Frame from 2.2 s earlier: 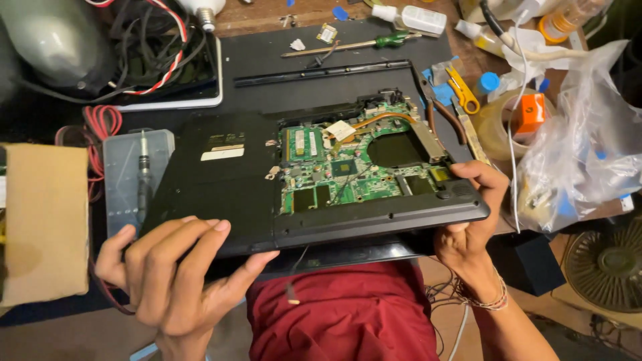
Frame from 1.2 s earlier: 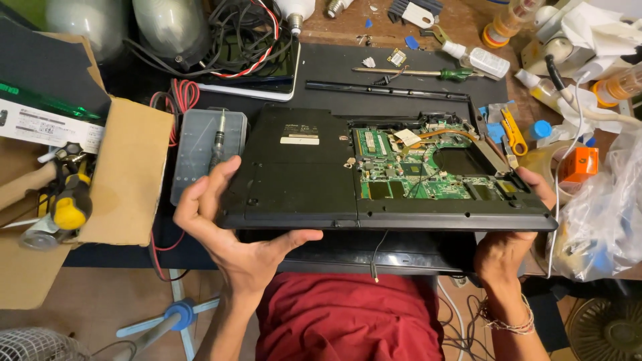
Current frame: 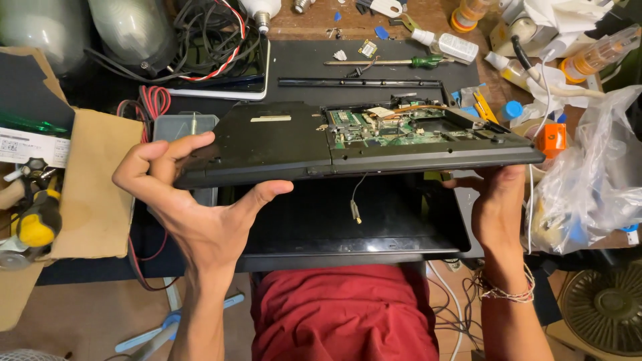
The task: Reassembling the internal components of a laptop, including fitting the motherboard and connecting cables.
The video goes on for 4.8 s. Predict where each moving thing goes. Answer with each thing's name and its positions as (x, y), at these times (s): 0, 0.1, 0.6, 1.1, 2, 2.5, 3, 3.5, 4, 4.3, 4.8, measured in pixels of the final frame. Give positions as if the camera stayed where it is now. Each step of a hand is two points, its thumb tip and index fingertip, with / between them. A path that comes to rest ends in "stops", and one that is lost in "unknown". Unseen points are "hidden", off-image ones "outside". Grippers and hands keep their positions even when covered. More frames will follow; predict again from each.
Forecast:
black laptop with exposed motherboard: (346, 160) (345, 161) (347, 177) (346, 187) (341, 179) (337, 179) (340, 171) stops
left hand: (291, 187)/(172, 158) (291, 187)/(173, 159) (294, 234)/(209, 189) (305, 262)/(253, 217) (378, 145)/(374, 120) (412, 93)/(420, 91) (411, 94)/(415, 97) (410, 92)/(416, 95) (412, 90)/(417, 100) (414, 95)/(410, 101) (402, 97)/(422, 97)
right hand: (513, 170)/(481, 140) (502, 173)/(469, 145) (582, 189)/(479, 144) (454, 173)/(445, 165) (434, 172)/(433, 166) (429, 176)/(432, 162) stops

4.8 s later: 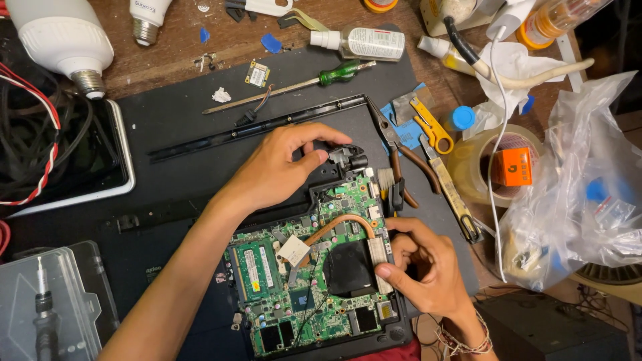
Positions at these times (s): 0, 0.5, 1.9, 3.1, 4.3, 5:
left hand: (322, 152)/(351, 145) (327, 144)/(344, 141) (346, 166)/(351, 162) (338, 151)/(348, 158) (332, 154)/(349, 154) (334, 155)/(347, 156)

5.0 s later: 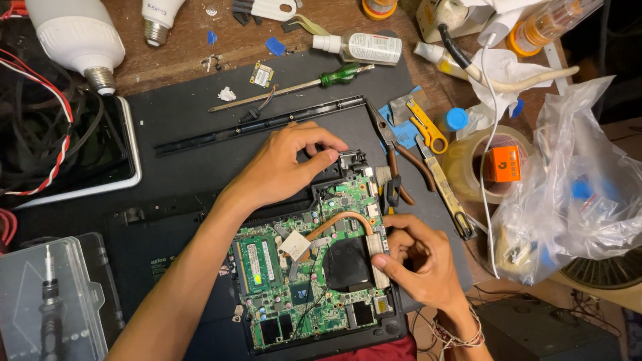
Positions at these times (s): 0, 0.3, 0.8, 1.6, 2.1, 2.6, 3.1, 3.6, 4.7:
black laptop with exposed motherboard: (263, 280) (262, 278) (260, 277) (252, 291) (252, 303) (342, 322) (485, 352) outside (212, 332)
black plastic hinge cover: (351, 159) (350, 170) (336, 210) (336, 210) (336, 210) (243, 218) (38, 237) hidden (43, 289)
left hand: (335, 152)/(347, 153) (334, 154)/(346, 153) (316, 178)/(302, 167) (320, 192)/(274, 210) (328, 202)/(271, 218) (325, 147)/(233, 178) unknown
right hand: (376, 254)/(381, 229) (377, 252)/(380, 229) (381, 247)/(383, 222) (385, 230)/(385, 219) (363, 289)/(359, 256) outside/(485, 314) outside/(601, 341) unknown

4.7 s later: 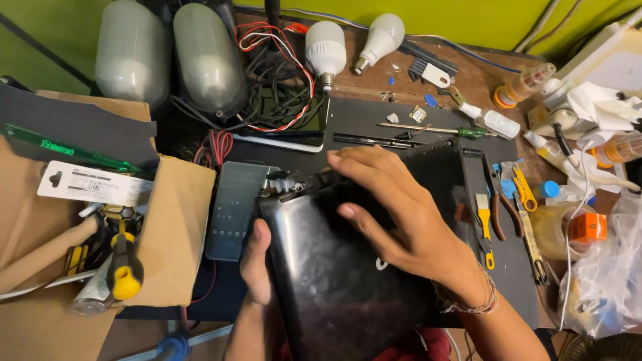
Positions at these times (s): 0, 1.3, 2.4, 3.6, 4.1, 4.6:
black laptop with exposed motherboard: (366, 256) (372, 259) (367, 249) (418, 232) (453, 218) (462, 223)
black plastic hinge cover: (281, 183) (281, 208) (268, 199) (298, 198) (321, 203) (323, 206)
left hand: (246, 237)/(256, 217) (253, 236)/(310, 195) (255, 202)/(284, 190) (312, 222)/(324, 182) (340, 225)/(345, 190) (329, 237)/(332, 187)
right hand: (344, 212)/(335, 164) (329, 236)/(317, 178) (321, 225)/(324, 180) (527, 203)/(538, 173) (573, 241)/(602, 214) (570, 244)/(602, 219)

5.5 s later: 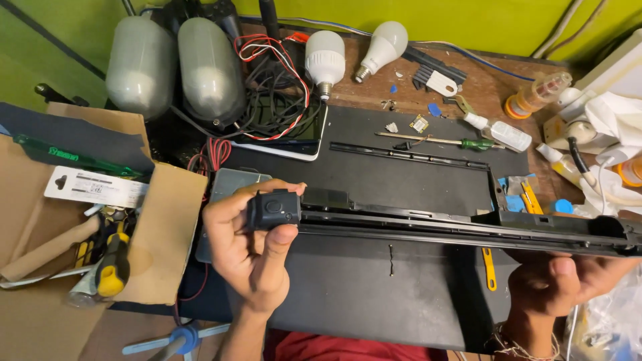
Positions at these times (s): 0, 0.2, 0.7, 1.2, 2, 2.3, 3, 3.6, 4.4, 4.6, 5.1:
black laptop with exposed motherboard: (441, 229) (441, 222) (440, 214) (445, 257) (440, 306) (441, 310) (450, 345) outside (446, 340) (446, 342) (446, 333)
black plastic hinge cover: (275, 210) (277, 203) (273, 189) (270, 246) (267, 303) (270, 299) (272, 338) (268, 348) (261, 323) stops
left hand: (289, 228)/(259, 198) (288, 223)/(265, 193) (282, 216)/(266, 189) (274, 273)/(271, 221) (246, 328)/(262, 260) (251, 326)/(262, 261) outside/(256, 307) outside/(255, 311) (255, 347)/(236, 307) (261, 346)/(236, 293) (260, 342)/(256, 296)
right hand: (566, 259)/(614, 222) (567, 258)/(612, 220) outside/(601, 200) outside/(594, 238) outside/(594, 280) outside/(593, 284) outside/(606, 310) outside/(629, 327) outside/(623, 311) outside/(625, 313) outside/(623, 306)

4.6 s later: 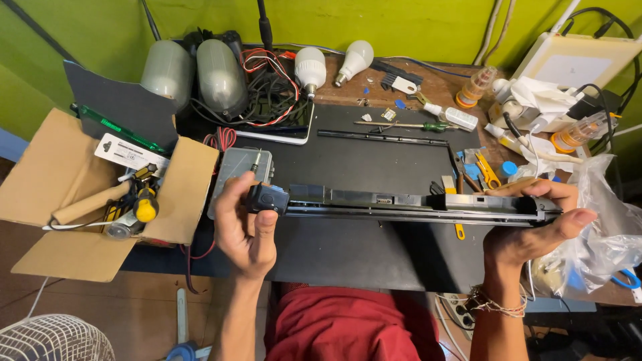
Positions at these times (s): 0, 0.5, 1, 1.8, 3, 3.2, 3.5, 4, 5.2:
black laptop with exposed motherboard: (401, 206) (402, 203) (402, 204) (401, 202) (405, 211) (406, 210) (406, 210) (405, 210) (404, 220)
black plastic hinge cover: (269, 199) (270, 194) (271, 197) (268, 191) (272, 203) (275, 202) (278, 200) (280, 202) (263, 225)
left hand: (268, 212)/(249, 179) (268, 203)/(264, 180) (285, 214)/(269, 178) (288, 200)/(256, 177) (278, 229)/(257, 185) (286, 224)/(259, 187) (279, 223)/(268, 177) (278, 226)/(273, 180) (297, 235)/(242, 225)
right hand: (591, 217)/(533, 192) (589, 215)/(534, 191) (588, 215)/(533, 192) (582, 212)/(532, 190) (583, 218)/(534, 197) (581, 217)/(533, 196) (583, 218)/(534, 196) (582, 220)/(534, 198) (590, 238)/(540, 205)

